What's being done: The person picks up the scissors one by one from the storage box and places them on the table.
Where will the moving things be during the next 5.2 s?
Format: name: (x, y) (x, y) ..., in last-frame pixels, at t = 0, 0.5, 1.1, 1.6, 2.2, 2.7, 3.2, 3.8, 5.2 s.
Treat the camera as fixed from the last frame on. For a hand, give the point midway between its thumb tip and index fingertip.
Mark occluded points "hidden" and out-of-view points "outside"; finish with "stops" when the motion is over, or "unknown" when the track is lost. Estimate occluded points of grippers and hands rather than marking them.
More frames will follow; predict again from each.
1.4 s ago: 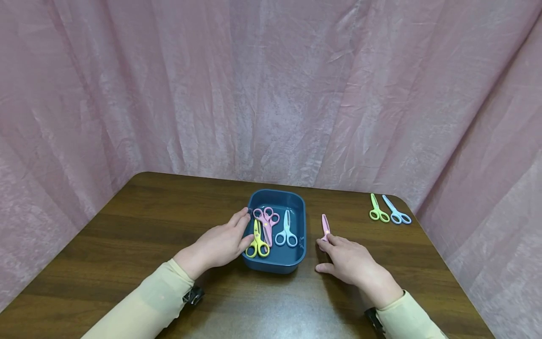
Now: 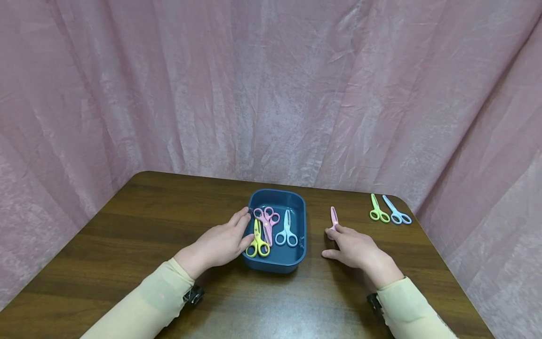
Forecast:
pink scissors: (335, 224) (339, 220) (344, 216) (348, 212) (353, 210) (356, 207) stops

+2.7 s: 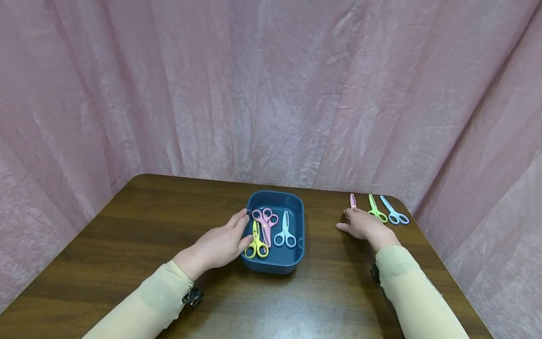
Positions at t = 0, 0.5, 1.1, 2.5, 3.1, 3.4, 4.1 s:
right hand: (337, 218) (338, 218) (338, 218) (339, 220) (342, 221) (340, 219) (322, 213)

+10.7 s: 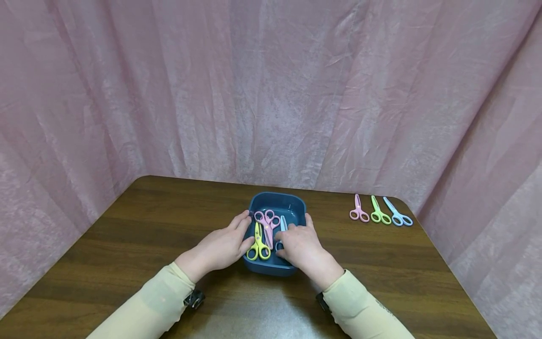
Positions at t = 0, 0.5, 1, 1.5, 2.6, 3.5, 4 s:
light blue scissors: (285, 233) (284, 232) (285, 232) (286, 232) (290, 225) (290, 216) (299, 215)
right hand: (273, 247) (273, 246) (274, 245) (275, 244) (282, 239) (284, 230) (293, 229)

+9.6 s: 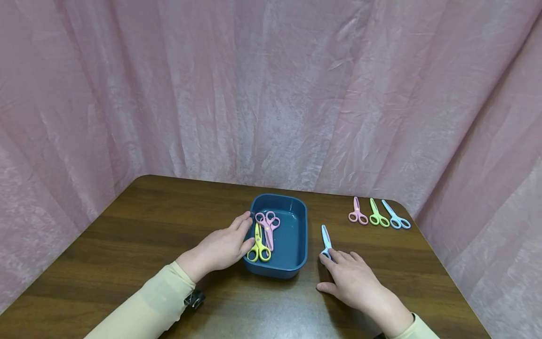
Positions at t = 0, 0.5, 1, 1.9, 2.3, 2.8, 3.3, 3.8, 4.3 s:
light blue scissors: (328, 246) (328, 243) (329, 237) (333, 225) (334, 220) (336, 215) (338, 212) stops
right hand: (316, 270) (316, 267) (316, 257) (317, 242) (318, 235) (320, 229) (321, 225) stops

